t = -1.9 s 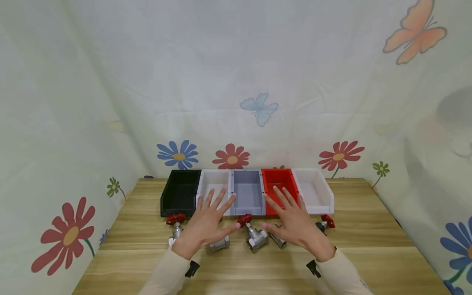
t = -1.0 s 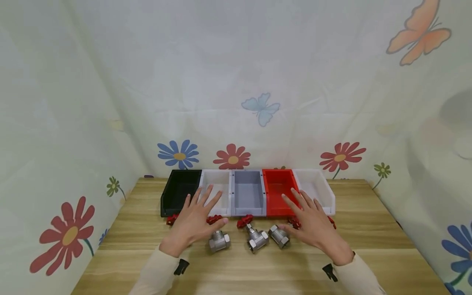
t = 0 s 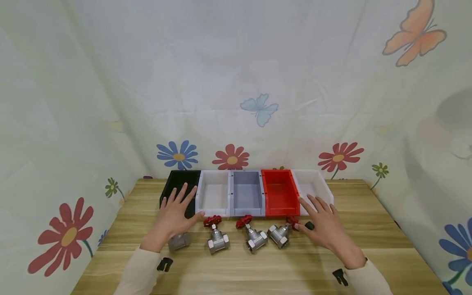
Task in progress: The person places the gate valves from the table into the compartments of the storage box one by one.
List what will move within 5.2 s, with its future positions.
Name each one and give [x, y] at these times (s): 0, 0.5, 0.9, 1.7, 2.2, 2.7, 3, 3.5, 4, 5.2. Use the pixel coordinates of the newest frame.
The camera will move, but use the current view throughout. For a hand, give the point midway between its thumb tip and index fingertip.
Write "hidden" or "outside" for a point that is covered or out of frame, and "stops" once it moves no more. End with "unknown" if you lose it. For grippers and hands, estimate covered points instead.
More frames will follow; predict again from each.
black gate valve with red handwheel: [314, 228] [314, 228] [314, 228] [314, 228] [314, 228] [318, 226] [317, 226] [318, 227] [319, 227] [321, 210]
left hand: [197, 199] [184, 195] [175, 193] [164, 194] stops
right hand: [291, 210] [296, 213] [299, 216] [303, 223] [301, 224] [301, 224] [303, 226] [306, 229] [309, 229] [313, 214]

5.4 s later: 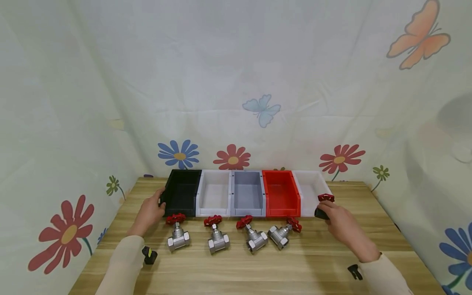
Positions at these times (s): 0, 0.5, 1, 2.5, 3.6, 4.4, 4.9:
black gate valve with red handwheel: [324, 209] [323, 202] [321, 197] [309, 194] stops
right hand: [314, 212] [313, 205] [312, 200] [300, 197] [299, 197] [300, 196] [301, 193]

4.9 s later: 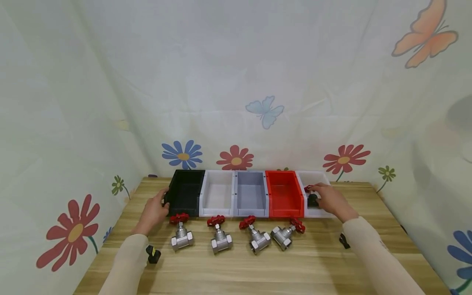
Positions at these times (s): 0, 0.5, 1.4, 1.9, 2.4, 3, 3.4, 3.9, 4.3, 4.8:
right hand: [305, 194] [306, 191] [297, 189] [293, 196] [287, 207] [277, 219] [275, 226] [273, 231] stops

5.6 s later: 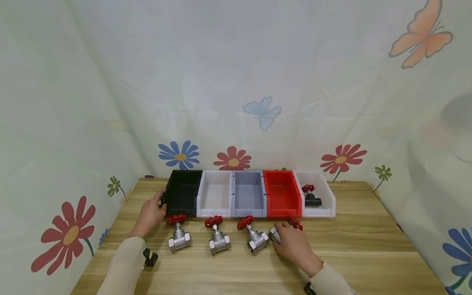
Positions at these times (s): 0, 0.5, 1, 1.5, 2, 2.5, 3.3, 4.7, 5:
silver gate valve with red handwheel: [283, 234] [285, 234] [286, 235] [288, 234] [288, 230] [288, 220] [288, 203] [283, 188] [283, 188]
right hand: [269, 232] [270, 233] [274, 234] [275, 234] [275, 232] [278, 223] [278, 207] [275, 191] [275, 191]

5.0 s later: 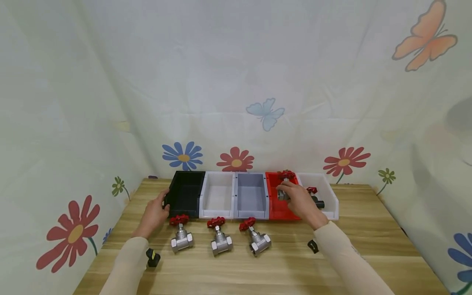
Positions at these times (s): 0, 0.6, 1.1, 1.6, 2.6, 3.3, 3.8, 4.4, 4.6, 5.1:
silver gate valve with red handwheel: [285, 189] [285, 195] [284, 197] stops
right hand: [277, 193] [276, 196] [275, 199] [274, 199] [273, 198] [272, 199] [272, 197] [271, 193] [271, 192] [266, 194]

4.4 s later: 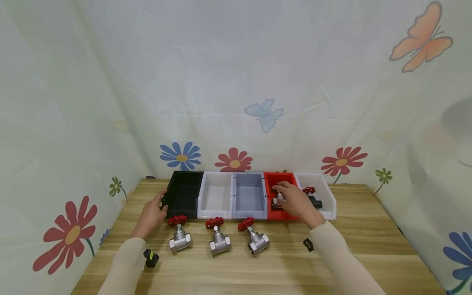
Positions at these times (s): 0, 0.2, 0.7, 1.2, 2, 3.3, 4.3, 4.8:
right hand: [269, 193] [269, 192] [264, 194] [260, 205] [251, 227] [246, 244] stops

